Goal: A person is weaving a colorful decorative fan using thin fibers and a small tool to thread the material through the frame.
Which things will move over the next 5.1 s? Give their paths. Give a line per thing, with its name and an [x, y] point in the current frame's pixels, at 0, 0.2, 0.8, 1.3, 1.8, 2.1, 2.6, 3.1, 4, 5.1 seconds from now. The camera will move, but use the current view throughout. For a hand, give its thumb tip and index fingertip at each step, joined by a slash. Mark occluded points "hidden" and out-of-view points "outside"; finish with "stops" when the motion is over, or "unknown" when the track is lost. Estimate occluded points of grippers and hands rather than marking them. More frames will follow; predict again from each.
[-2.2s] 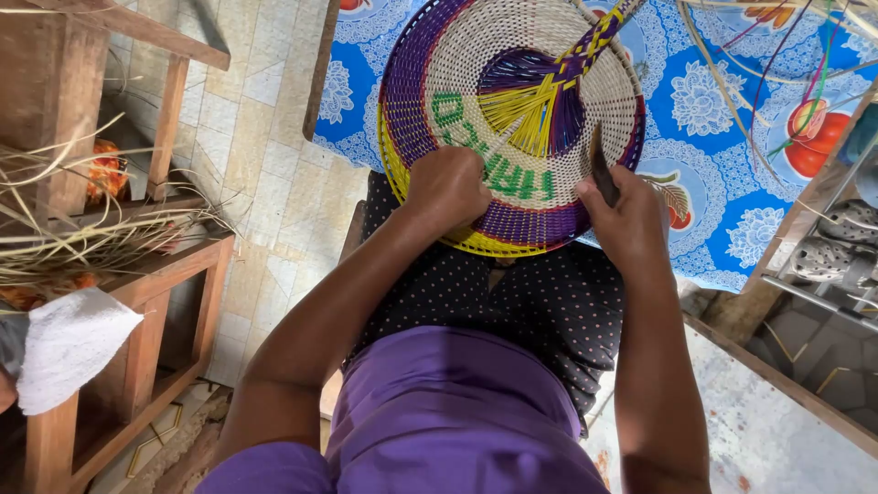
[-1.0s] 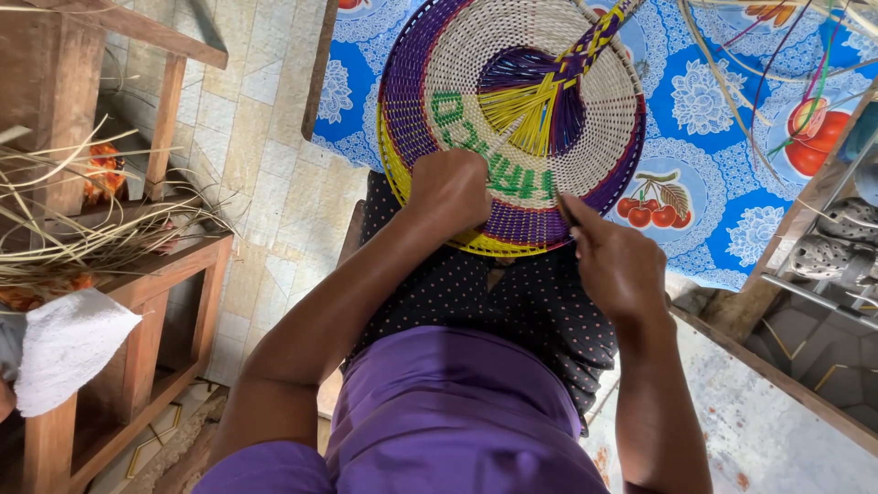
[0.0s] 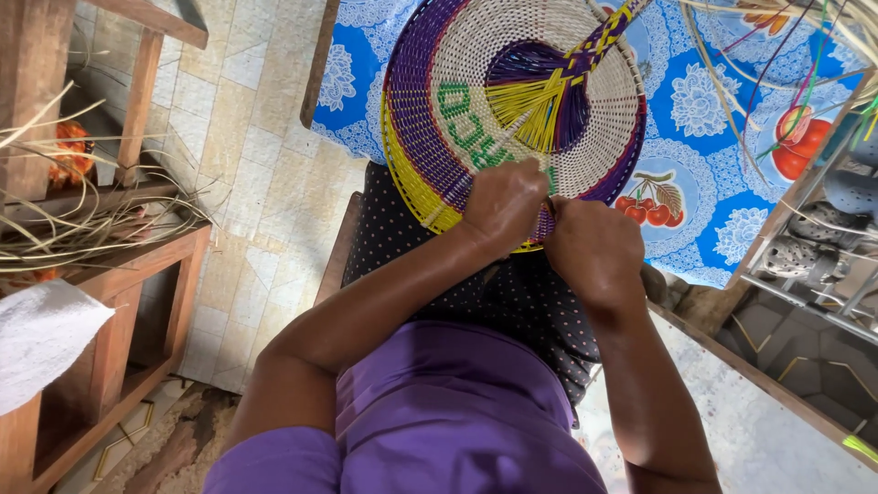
round woven fan: [514, 113] [514, 112] [516, 115] [514, 110] [513, 108] [515, 110] [515, 109] [514, 111] [533, 101] [531, 106]
small knife: [551, 206] [554, 208] [585, 214] [633, 165] [641, 154] [632, 159] [635, 164] [588, 162] [607, 151] [616, 152]
thin green fiber strand: hidden hidden [585, 165] [649, 150] [620, 172] [608, 146] [607, 127] [644, 167] hidden hidden
left hand: [526, 191]/[529, 199] [529, 197]/[531, 202] [560, 242]/[529, 264] [526, 199]/[540, 184] [520, 196]/[545, 183] [519, 198]/[545, 186] [519, 198]/[530, 187] [521, 180]/[515, 190] [538, 181]/[539, 175] [531, 167]/[522, 181]
right hand: [560, 222]/[551, 214] [559, 227]/[548, 218] [552, 242]/[569, 249] [608, 185]/[630, 200] [606, 182]/[623, 194] [598, 185]/[615, 194] [603, 191]/[623, 203] [572, 191]/[590, 194] [595, 173]/[603, 177] [589, 163]/[603, 194]

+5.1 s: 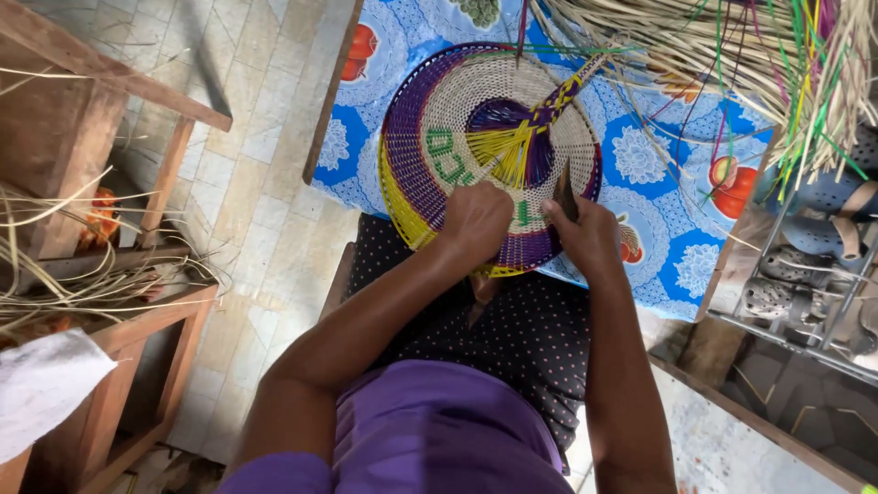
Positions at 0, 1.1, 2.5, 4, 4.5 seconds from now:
small knife: [565, 192] [559, 199] [528, 237] [527, 231] [525, 229]
left hand: [496, 208]/[490, 220] [507, 224]/[489, 227] stops
right hand: [543, 202]/[560, 229] [548, 217]/[554, 215] [543, 244]/[531, 225] [546, 246]/[532, 227] [540, 241]/[529, 230]

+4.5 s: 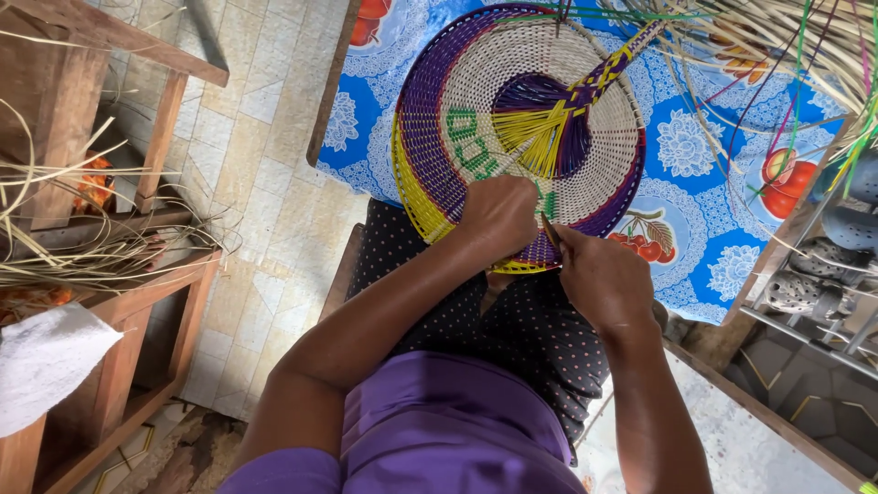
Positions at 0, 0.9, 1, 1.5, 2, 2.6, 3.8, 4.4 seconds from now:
small knife: [550, 231] [616, 232] [575, 242] [687, 220] [631, 195] [629, 195] [589, 192] [585, 196]
thin green fiber strand: hidden [567, 228] [546, 239] [632, 219] [592, 214] [585, 217] hidden [666, 210]
left hand: [526, 216]/[516, 218] [529, 228]/[526, 232] [550, 259]/[532, 262] [508, 225]/[531, 214] [507, 223]/[532, 215] [515, 227]/[540, 214] [486, 221]/[474, 218] [504, 220]/[497, 220]
right hand: [567, 247]/[554, 230] [552, 250]/[565, 225] [544, 258]/[551, 252] [668, 216]/[677, 229] [610, 210]/[636, 236] [596, 212]/[614, 229] [577, 214]/[591, 223] [576, 213]/[588, 221]

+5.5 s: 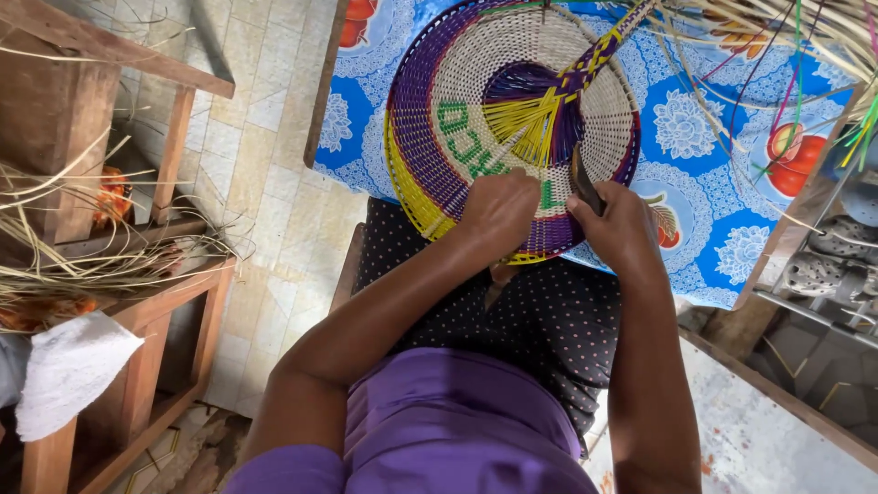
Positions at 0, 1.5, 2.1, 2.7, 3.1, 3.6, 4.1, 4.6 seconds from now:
small knife: [582, 182] [586, 212] [547, 226] [549, 232] [560, 266] [576, 315] [594, 335] outside
thin green fiber strand: hidden hidden hidden hidden [563, 293] [575, 337] [560, 338] [586, 320]
left hand: [522, 198]/[513, 210] [490, 200]/[487, 203] [517, 208]/[512, 215] [535, 212]/[534, 217] [508, 281]/[531, 274] [529, 320]/[539, 327] [521, 343]/[528, 348] [313, 228]/[321, 225]
right hand: [569, 200]/[582, 209] [601, 235]/[594, 202] [570, 239]/[556, 221] [553, 236]/[546, 232] [509, 305]/[511, 320] [552, 332]/[569, 341] [581, 358]/[583, 401] outside/[755, 474]

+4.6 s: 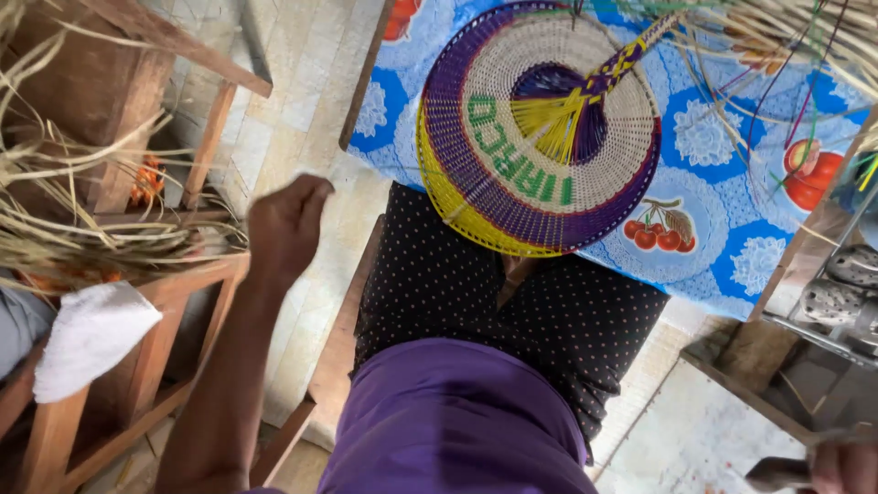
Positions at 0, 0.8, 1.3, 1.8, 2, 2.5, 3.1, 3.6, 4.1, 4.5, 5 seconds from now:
round woven fan: [539, 126] [539, 126] [539, 126] [539, 126] [539, 126] [542, 121] [546, 127] [546, 127] [548, 127] [563, 133] [565, 136]
small knife: [782, 473] [599, 284] [843, 246] [577, 280] [636, 275] [670, 319] [674, 300] [663, 287] [696, 269] [707, 240] [688, 221]
thin green fiber strand: [604, 286] [648, 257] [578, 281] [615, 279] [565, 271] [626, 300] [617, 299] [616, 296] [623, 237] [687, 256] [738, 302]
left hand: [342, 191]/[349, 191] [515, 287]/[491, 312] [431, 292]/[415, 310] [547, 284]/[520, 286] [510, 256]/[500, 248] [592, 272]/[588, 261] [580, 293]/[590, 294] [564, 264]/[587, 269] [515, 201]/[510, 195] [560, 205]/[565, 207] [573, 209]/[585, 205]
right hand: [767, 482]/[772, 449] [574, 283]/[573, 285] [803, 260]/[809, 278] [549, 281]/[547, 294] [587, 278]/[602, 287] [651, 330]/[669, 348] [644, 308]/[656, 323] [642, 292]/[646, 274] [649, 253]/[657, 266] [661, 235]/[677, 254] [653, 226]/[664, 238]

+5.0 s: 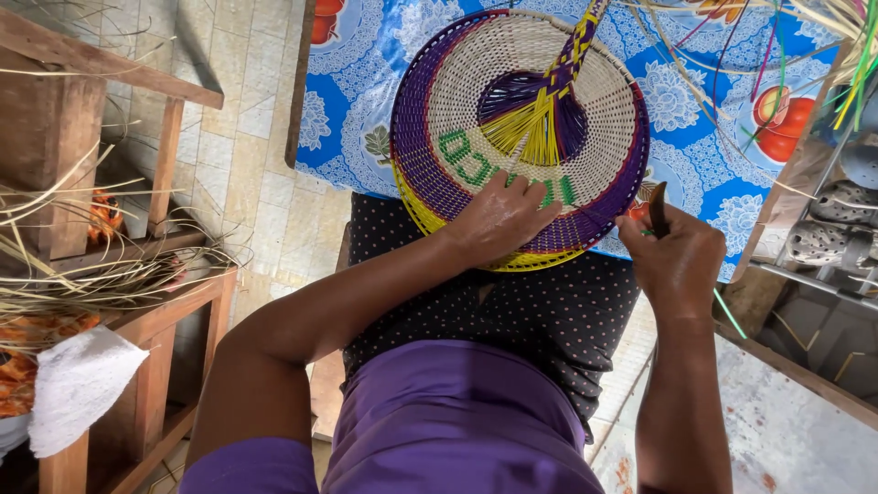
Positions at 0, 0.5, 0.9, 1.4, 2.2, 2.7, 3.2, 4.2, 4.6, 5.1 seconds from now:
small knife: [657, 210] [671, 199] [667, 197] [664, 196] [646, 197] [650, 197] [651, 196] [646, 197] [647, 196] [653, 184]
thin green fiber strand: [713, 291] [735, 262] [735, 242] [755, 263] [730, 234] [730, 245] [736, 249] [760, 264] [756, 265] [735, 268]
right hand: [623, 219]/[635, 230] [623, 217]/[635, 223] [620, 216]/[630, 222] [611, 213]/[629, 222] [604, 218]/[622, 227] [607, 225]/[623, 234] [609, 224]/[626, 235] [607, 219]/[623, 235] stops

